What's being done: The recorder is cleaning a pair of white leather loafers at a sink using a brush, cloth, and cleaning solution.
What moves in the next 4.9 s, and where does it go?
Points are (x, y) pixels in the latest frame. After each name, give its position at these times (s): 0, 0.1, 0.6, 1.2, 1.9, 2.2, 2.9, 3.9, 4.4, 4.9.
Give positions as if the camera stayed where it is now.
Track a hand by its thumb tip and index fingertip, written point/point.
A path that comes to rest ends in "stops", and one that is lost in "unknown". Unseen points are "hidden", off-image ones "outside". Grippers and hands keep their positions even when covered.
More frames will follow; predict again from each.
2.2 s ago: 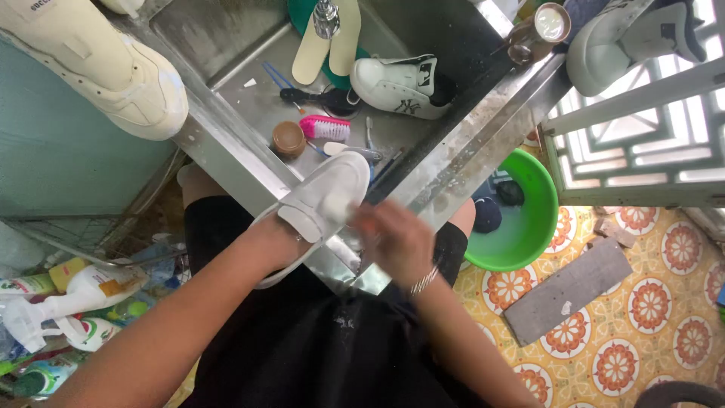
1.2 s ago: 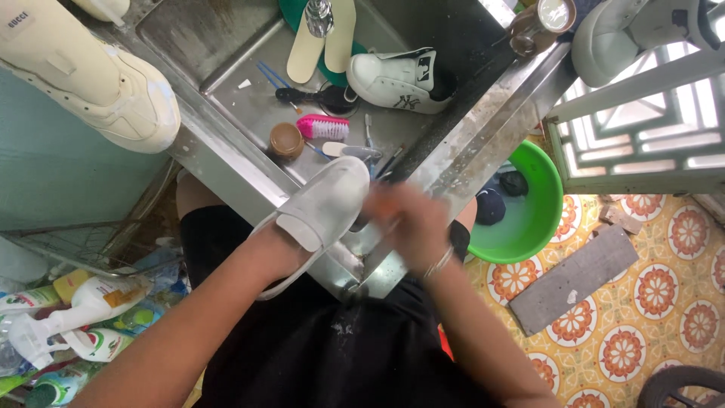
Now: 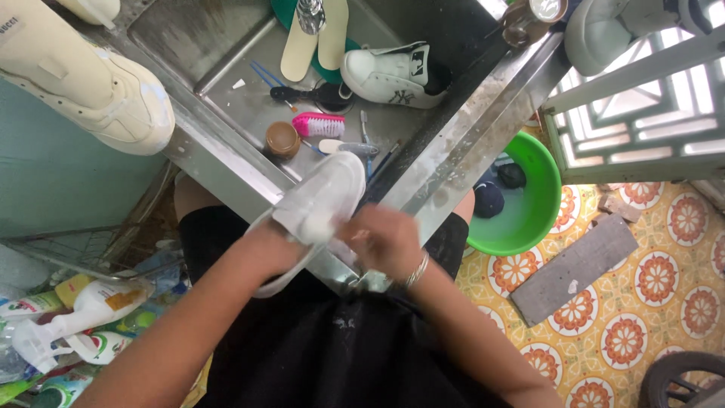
white leather loafer: (312, 211) (313, 212) (310, 218) (311, 218) (311, 219) (315, 217) (313, 216) (340, 204) (338, 216) (332, 222)
orange-handled brush with white head: (335, 231) (387, 178) (350, 219) (380, 167) (373, 170) (372, 170) (385, 155) (320, 256) (394, 179) (431, 161)
left hand: (320, 235)/(319, 213) (312, 231)/(314, 203) (303, 216)/(304, 193) (308, 216)/(306, 193) (313, 213)/(312, 190) (311, 209)/(305, 193) (307, 210)/(306, 195) (337, 196)/(341, 189) (339, 195)/(339, 192) (328, 210)/(318, 211)
right hand: (337, 245)/(338, 243) (373, 199)/(380, 187) (372, 206)/(366, 204) (381, 179)/(374, 180) (372, 185)/(369, 186) (369, 181)/(376, 195) (385, 174)/(382, 177) (336, 252)/(328, 255) (397, 182)/(397, 177) (418, 166)/(423, 161)

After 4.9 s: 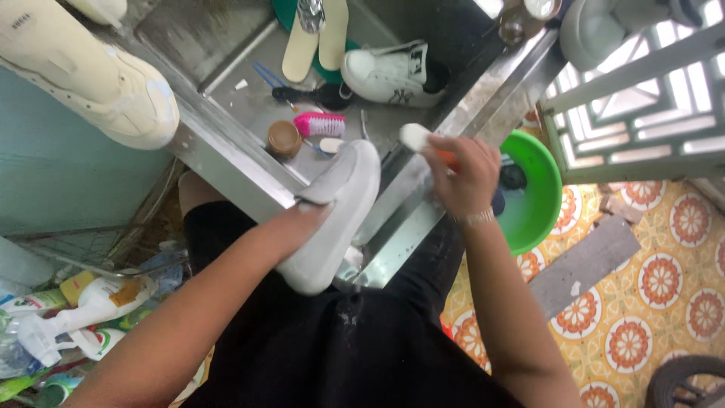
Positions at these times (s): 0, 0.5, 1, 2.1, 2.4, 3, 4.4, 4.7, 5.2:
white leather loafer: (334, 213) (339, 184) (348, 167) (346, 181) (346, 192) (338, 187) (298, 136) (308, 141) (302, 133)
orange-handled brush with white head: (431, 147) (458, 218) (451, 206) (409, 177) (415, 180) (405, 174) (388, 110) (372, 131) (372, 131)
left hand: (330, 201)/(321, 203) (375, 200)/(370, 184) (349, 156)/(357, 149) (344, 170)/(363, 153) (350, 177)/(365, 153) (342, 169)/(359, 155) (342, 202)/(337, 172) (330, 174)/(324, 143) (304, 134)/(312, 128)
right hand: (418, 153)/(422, 148) (459, 224)/(475, 206) (440, 223)/(449, 206) (410, 201)/(417, 189) (412, 198)/(416, 189) (408, 193)/(411, 181) (394, 107)/(400, 99) (370, 129)/(370, 118) outside

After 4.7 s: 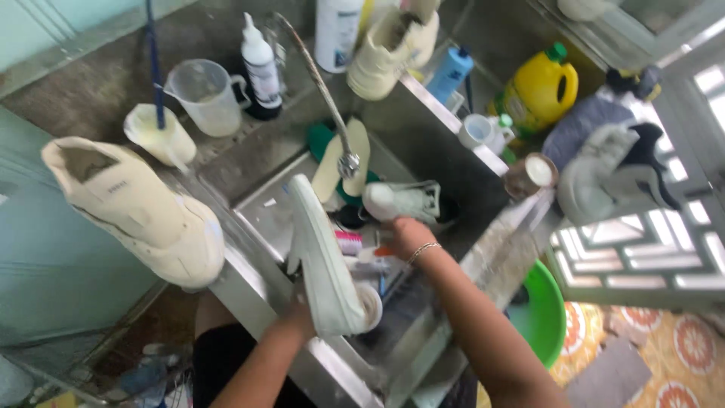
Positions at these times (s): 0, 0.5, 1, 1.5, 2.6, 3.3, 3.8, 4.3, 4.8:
white leather loafer: (324, 263) (317, 251) (347, 242) (408, 212) (378, 217) (391, 218) (396, 218) (378, 229) (389, 219)
flexible chrome faucet with spray head: (348, 163) (348, 163) (348, 163) (348, 163) (380, 155) (372, 165) (373, 164) stops
left hand: (343, 296)/(340, 267) (319, 253)/(326, 245) (350, 248)/(354, 241) (351, 176)/(334, 155) (375, 160)/(376, 145) (368, 164)/(368, 154) stops
right hand: (380, 247)/(380, 236) (297, 77)/(271, 44) (384, 179)/(386, 185) (412, 201)/(407, 202) (410, 183)/(389, 183) (431, 180)/(396, 180) (440, 183)/(399, 181) (415, 187)/(384, 187) (430, 183)/(390, 182)

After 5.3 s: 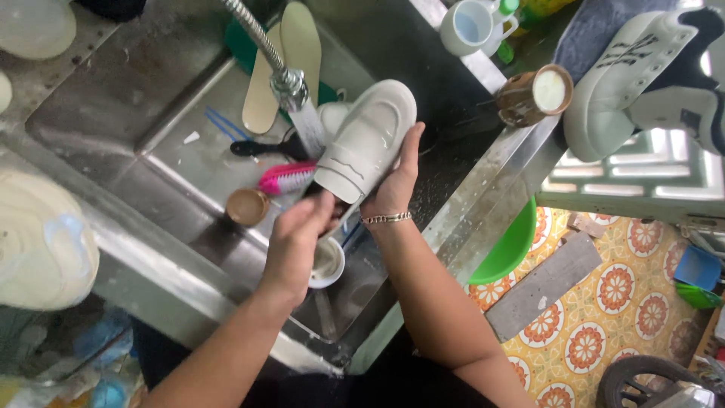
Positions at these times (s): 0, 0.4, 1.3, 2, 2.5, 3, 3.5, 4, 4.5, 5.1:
white leather loafer: (362, 150) (330, 179) (282, 264) (299, 251) (297, 254) (297, 255) (296, 257) (295, 259) (291, 268) (306, 272)
orange-handled brush with white head: hidden hidden (337, 155) (369, 187) (355, 213) (347, 214) (347, 229) (358, 208) (315, 268) (444, 190)
left hand: (323, 195)/(342, 197) (275, 201)/(311, 176) (275, 252)/(306, 230) (305, 275)/(322, 241) (304, 282)/(321, 247) (304, 282)/(323, 248) (300, 287)/(319, 243) (296, 294)/(316, 242) (297, 299)/(317, 254) (308, 315)/(320, 292)
right hand: (424, 127)/(378, 111) (371, 144)/(331, 142) (337, 168)/(351, 152) (356, 207)/(361, 183) (352, 212)/(360, 187) (344, 238)/(338, 212) (348, 222)/(358, 202) (349, 238)/(347, 215) (340, 259)/(338, 249) (423, 202)/(440, 189)

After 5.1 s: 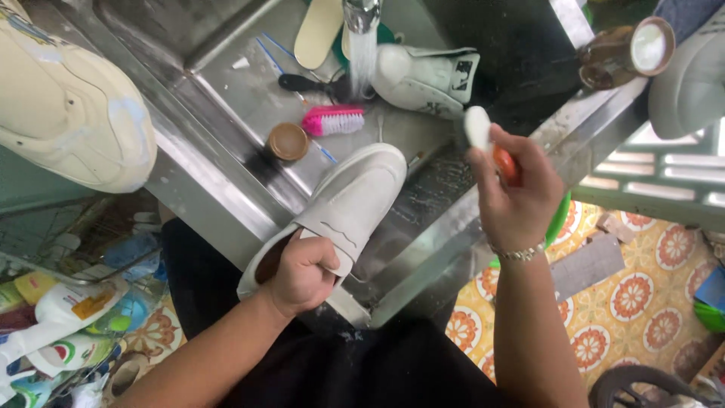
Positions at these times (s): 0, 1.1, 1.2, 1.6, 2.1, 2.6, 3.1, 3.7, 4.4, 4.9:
white leather loafer: (334, 215) (334, 257) (330, 259) (317, 259) (321, 263) (324, 264) (324, 268) (330, 266) (326, 268) (323, 264)
orange-handled brush with white head: (491, 145) (465, 259) (463, 249) (405, 274) (454, 238) (440, 262) (411, 278) (405, 281) (386, 300) (460, 254)
left hand: (331, 259)/(346, 236) (354, 309)/(357, 313) (353, 309)/(356, 312) (361, 298)/(366, 295) (363, 298)/(376, 286) (365, 301)/(375, 288) (367, 301)/(380, 277) (372, 300)/(387, 271) (368, 298)/(379, 279) (366, 304)/(380, 292)
right hand: (466, 156)/(488, 143) (448, 264)/(466, 248) (450, 256)/(469, 239) (418, 270)/(430, 251) (438, 250)/(451, 234) (437, 264)/(444, 246) (416, 279)/(426, 260) (417, 281)/(424, 263) (409, 294)/(413, 285) (440, 263)/(456, 251)

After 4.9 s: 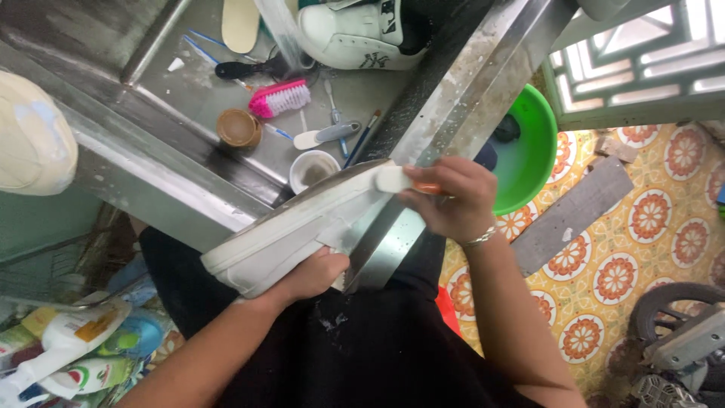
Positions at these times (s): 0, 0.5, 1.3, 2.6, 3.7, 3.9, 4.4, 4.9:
white leather loafer: (298, 231) (293, 230) (300, 224) (305, 201) (302, 197) (305, 141) (258, 57) (270, 35)
orange-handled brush with white head: (408, 182) (374, 221) (412, 186) (409, 179) (388, 203) (480, 122) (371, 1) outside
left hand: (346, 260)/(361, 249) (342, 256)/(352, 242) (341, 267)/(351, 260) (332, 245)/(343, 236) (329, 237)/(342, 226) (318, 185)/(321, 190) (292, 69)/(286, 67) (289, 49)/(294, 26)
right hand: (392, 196)/(401, 179) (374, 219)/(381, 203) (401, 197)/(415, 184) (397, 190)/(412, 171) (388, 201)/(397, 185) (456, 123)/(469, 116) (363, 12)/outside (374, 4)/outside

